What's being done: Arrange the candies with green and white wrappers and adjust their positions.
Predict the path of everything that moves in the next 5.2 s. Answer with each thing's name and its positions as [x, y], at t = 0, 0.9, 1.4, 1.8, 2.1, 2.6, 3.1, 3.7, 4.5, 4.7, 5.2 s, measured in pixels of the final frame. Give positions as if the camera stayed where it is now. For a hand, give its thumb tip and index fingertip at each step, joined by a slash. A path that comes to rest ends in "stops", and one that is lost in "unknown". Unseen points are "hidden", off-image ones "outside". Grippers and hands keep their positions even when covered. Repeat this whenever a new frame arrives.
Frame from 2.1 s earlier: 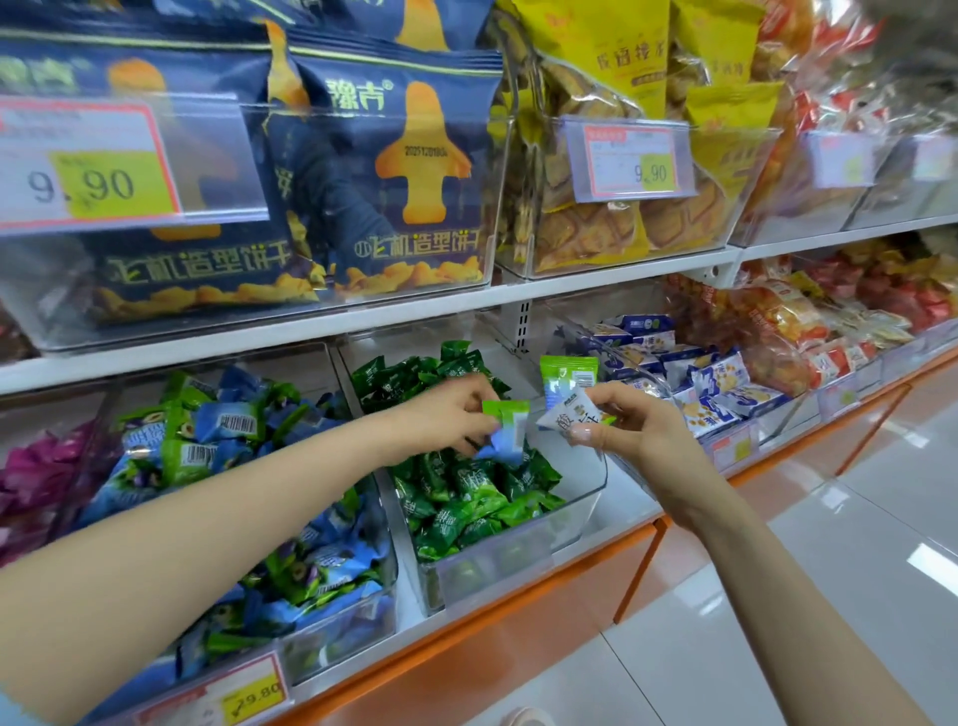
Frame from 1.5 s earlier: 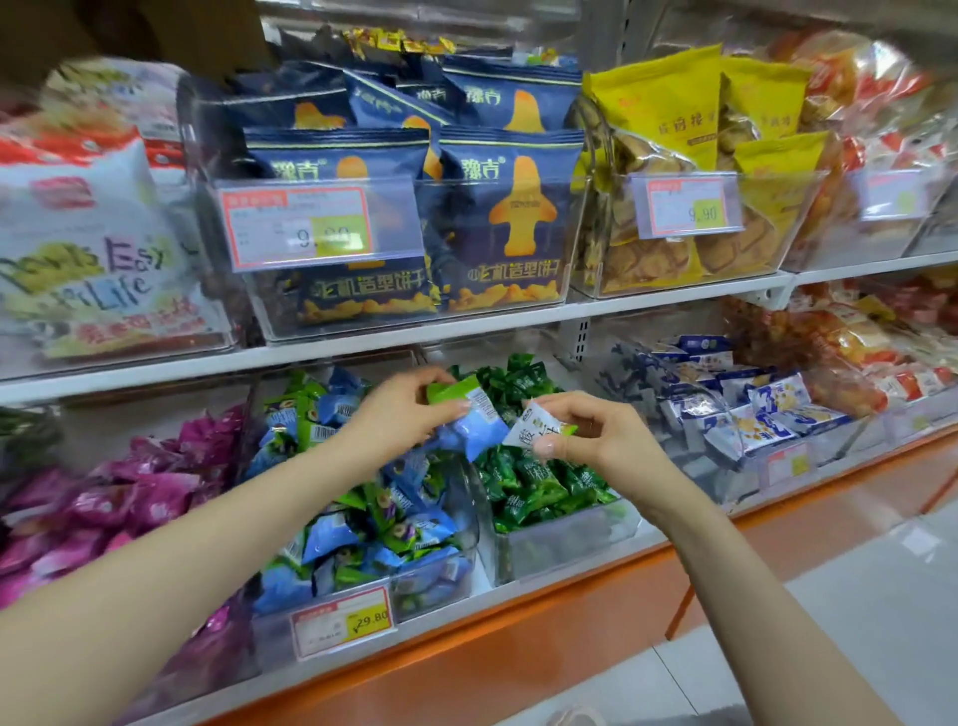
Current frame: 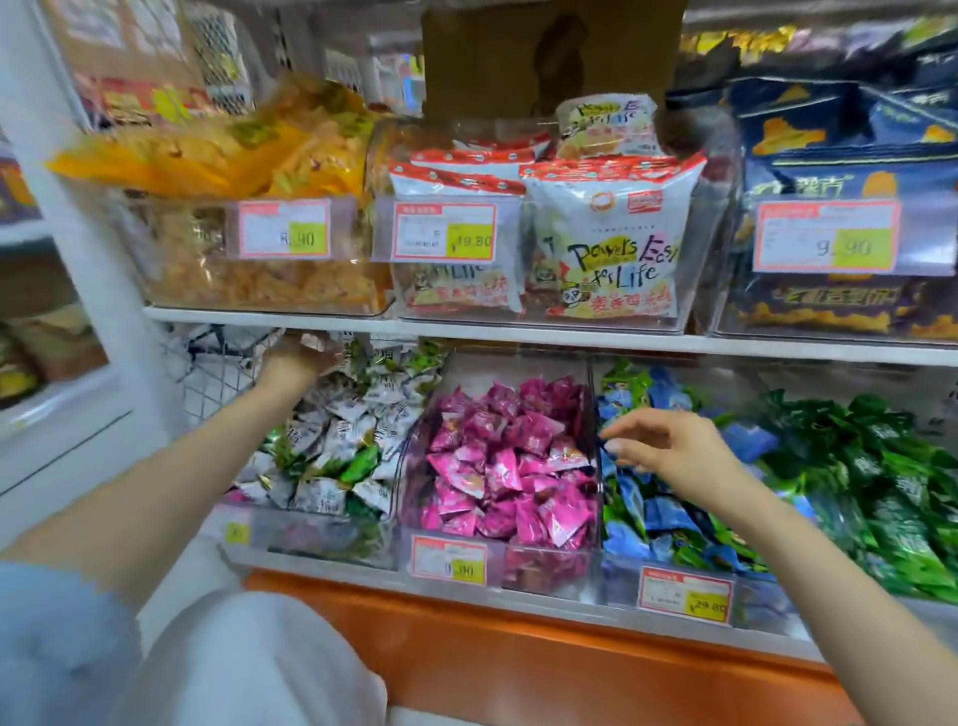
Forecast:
left hand: [338, 354]/[317, 346] [826, 497]/[817, 465] [847, 490]/[843, 469] [848, 489]/[846, 472] [846, 489]/[846, 476] [845, 489]/[859, 478] [840, 488]/[858, 471] [847, 492]/[864, 479] [835, 488]/[851, 474] [836, 489]/[853, 475] [862, 475]/[848, 476]
right hand: [605, 443]/[602, 441] [840, 439]/[830, 426] [814, 550]/[791, 482] [857, 514]/[852, 484] [925, 505]/[924, 476] [815, 497]/[795, 426] [844, 500]/[825, 469] [831, 503]/[812, 460] [866, 541]/[822, 477] [850, 533]/[806, 473] [847, 510]/[826, 490]

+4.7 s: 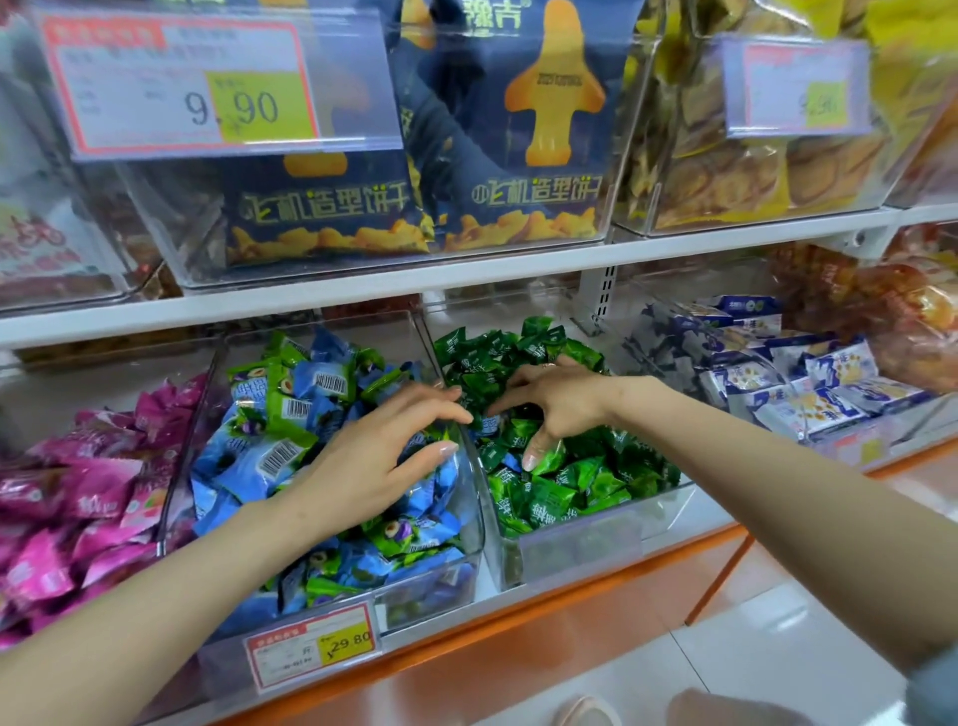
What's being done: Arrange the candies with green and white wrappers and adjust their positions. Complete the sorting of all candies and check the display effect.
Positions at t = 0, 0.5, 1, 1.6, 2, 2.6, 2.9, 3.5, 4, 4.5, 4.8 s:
blue and green wrapped candy: [486, 427] [486, 427] [486, 427] [486, 427] [498, 441] [498, 373] [488, 367] [490, 368] [486, 371] [491, 369] [526, 377]
blue and green wrapped candy: hidden hidden hidden hidden hidden hidden [508, 459] [508, 459] [508, 445] [514, 418] [543, 378]
left hand: [456, 443]/[480, 418] [469, 423]/[482, 418] [476, 389]/[475, 390] [495, 379]/[497, 378] [496, 379]/[502, 377] [507, 368]/[485, 344] [498, 362]/[471, 330] [499, 364]/[471, 334] [497, 365]/[468, 342] [502, 366]/[474, 343] [533, 379]/[522, 351]
right hand: [516, 465]/[483, 412] [510, 442]/[501, 423] [487, 427]/[486, 393] [512, 414]/[513, 380] [494, 440]/[496, 405] [508, 462]/[499, 418] [543, 477]/[528, 455] [505, 474]/[491, 444] [498, 455]/[498, 433] [526, 406]/[525, 402] [548, 373]/[555, 367]

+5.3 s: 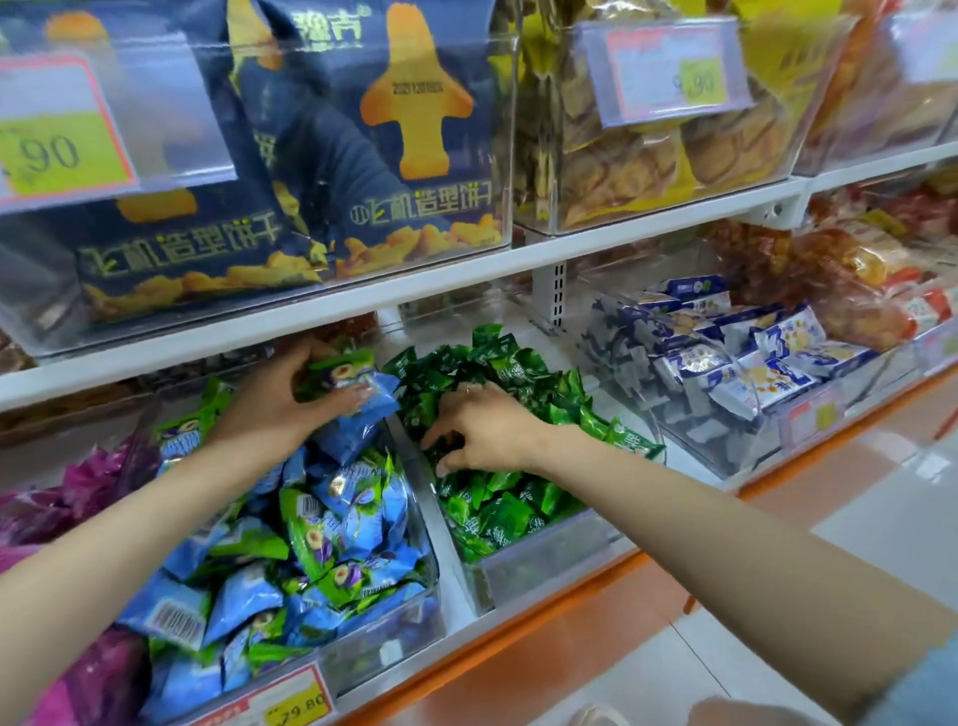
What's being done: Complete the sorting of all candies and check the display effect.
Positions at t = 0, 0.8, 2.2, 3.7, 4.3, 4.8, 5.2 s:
blue and green wrapped candy: [353, 386] [295, 485] hidden hidden hidden hidden hidden
left hand: [388, 387]/[354, 366] [338, 490]/[298, 462] [433, 495]/[445, 464] [480, 510]/[508, 502] [473, 471]/[493, 474] [448, 438]/[468, 433] [468, 470]/[473, 485]
right hand: [431, 464]/[415, 440] [461, 378]/[463, 382] [469, 549]/[456, 520] [557, 459]/[540, 445] [572, 451]/[554, 448] [530, 469]/[519, 424] [524, 442]/[512, 439]

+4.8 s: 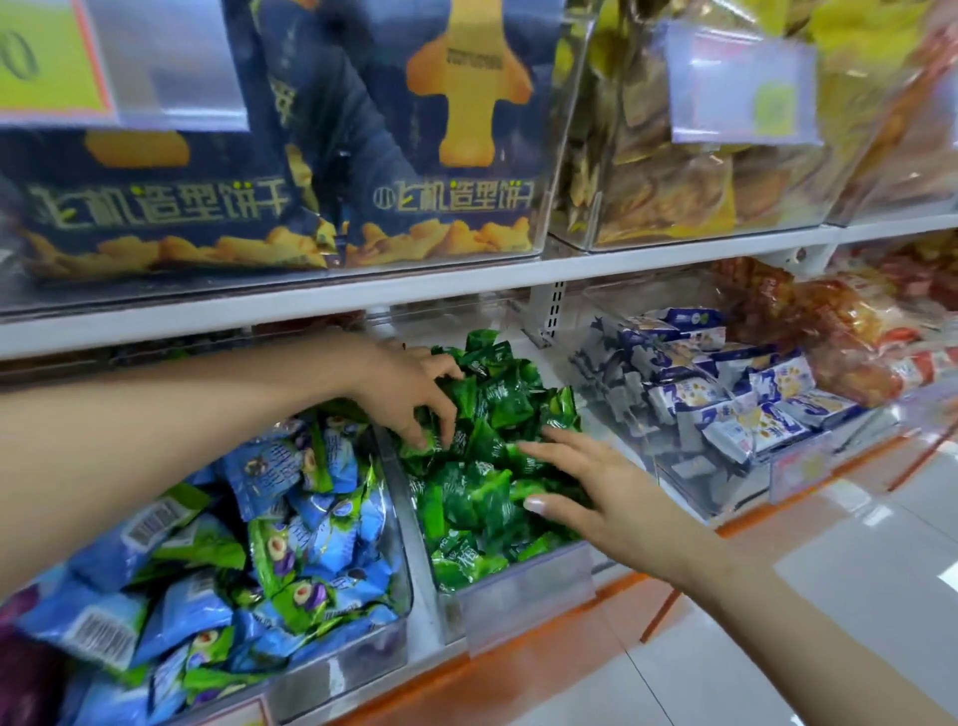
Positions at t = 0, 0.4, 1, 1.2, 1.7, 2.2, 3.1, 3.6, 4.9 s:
left hand: [434, 447]/[455, 443] [454, 488]/[458, 504] [406, 411]/[419, 378] [446, 390]/[457, 358] [469, 392]/[487, 372] [462, 439]/[470, 434] [398, 403]/[403, 395] [384, 400]/[406, 379] [383, 404]/[389, 342]
right hand: [521, 494]/[511, 441] [519, 465]/[504, 458] [444, 450]/[452, 407] [452, 453]/[436, 436] [516, 503]/[470, 475] [536, 435]/[513, 422] [396, 464]/[390, 404] [423, 471]/[411, 453] [403, 460]/[382, 423]

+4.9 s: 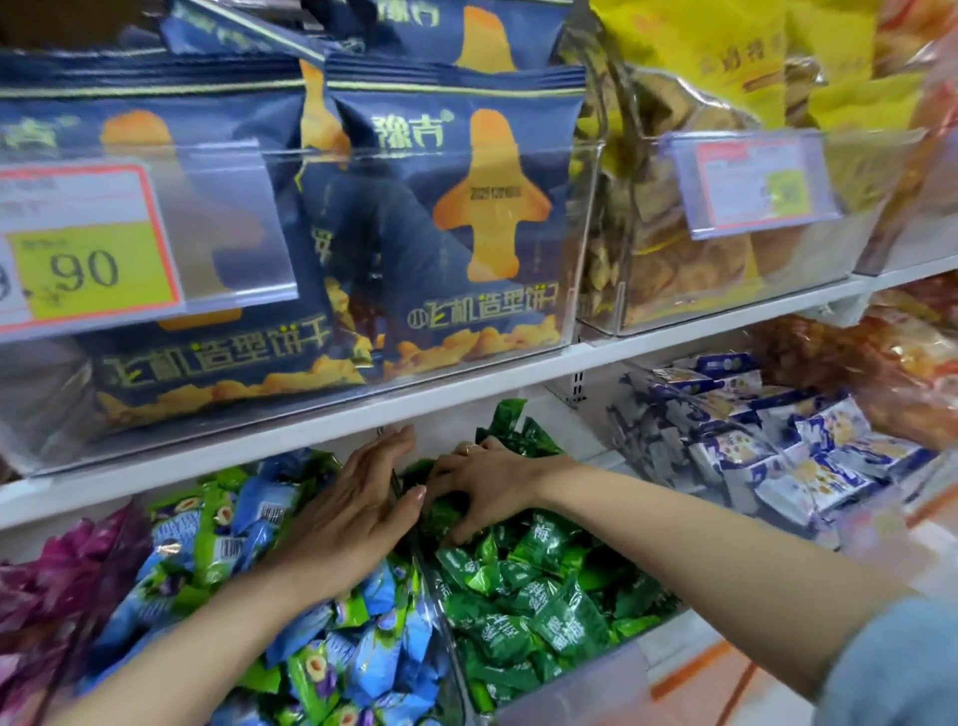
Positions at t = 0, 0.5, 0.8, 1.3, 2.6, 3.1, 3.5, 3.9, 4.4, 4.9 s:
left hand: [420, 494]/[421, 423] [419, 492]/[421, 429] [431, 486]/[425, 432] [416, 494]/[416, 429] [577, 488]/[569, 462] [527, 484]/[507, 473] [587, 483]/[566, 447] [547, 491]/[522, 478] [572, 466]/[547, 444] [594, 566]/[602, 524]
right hand: [440, 541]/[416, 500] [479, 512]/[472, 466] [457, 518]/[435, 460] [447, 560]/[424, 513] [604, 431]/[580, 419] [608, 428]/[587, 425] [602, 421]/[585, 419] [602, 422]/[586, 419] [605, 414]/[588, 422] [609, 416]/[589, 418]

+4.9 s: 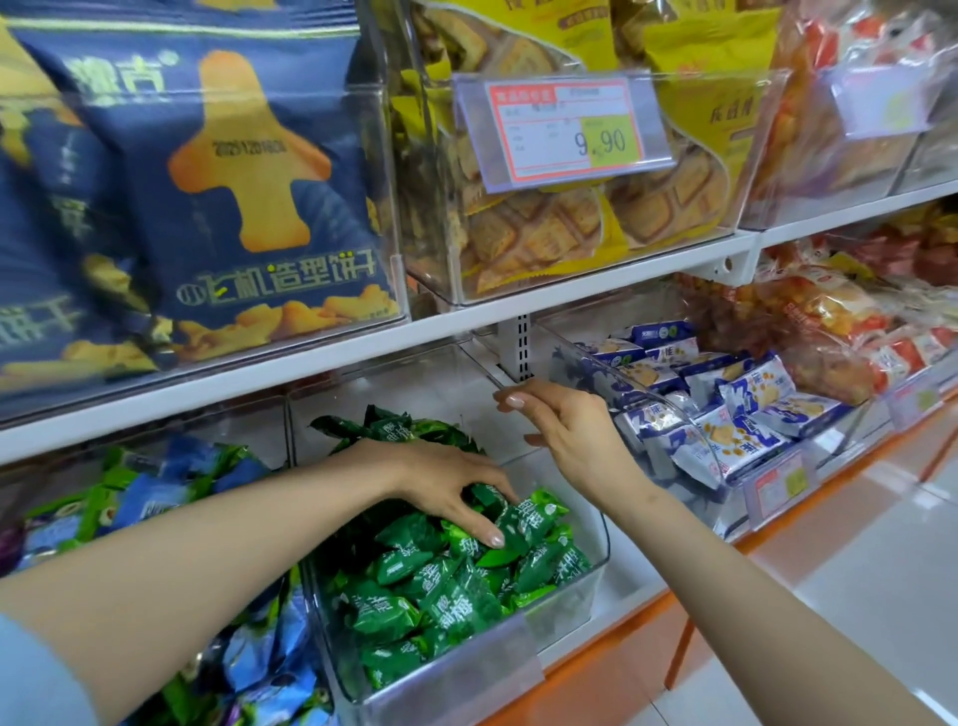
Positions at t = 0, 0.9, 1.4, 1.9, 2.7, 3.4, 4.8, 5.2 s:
left hand: [505, 543]/[522, 501] [449, 493]/[447, 444] [284, 693]/[353, 559] outside unknown
right hand: [515, 391]/[500, 394] [508, 391]/[497, 397] [488, 415]/[490, 419] [220, 622]/[205, 575] outside outside unknown

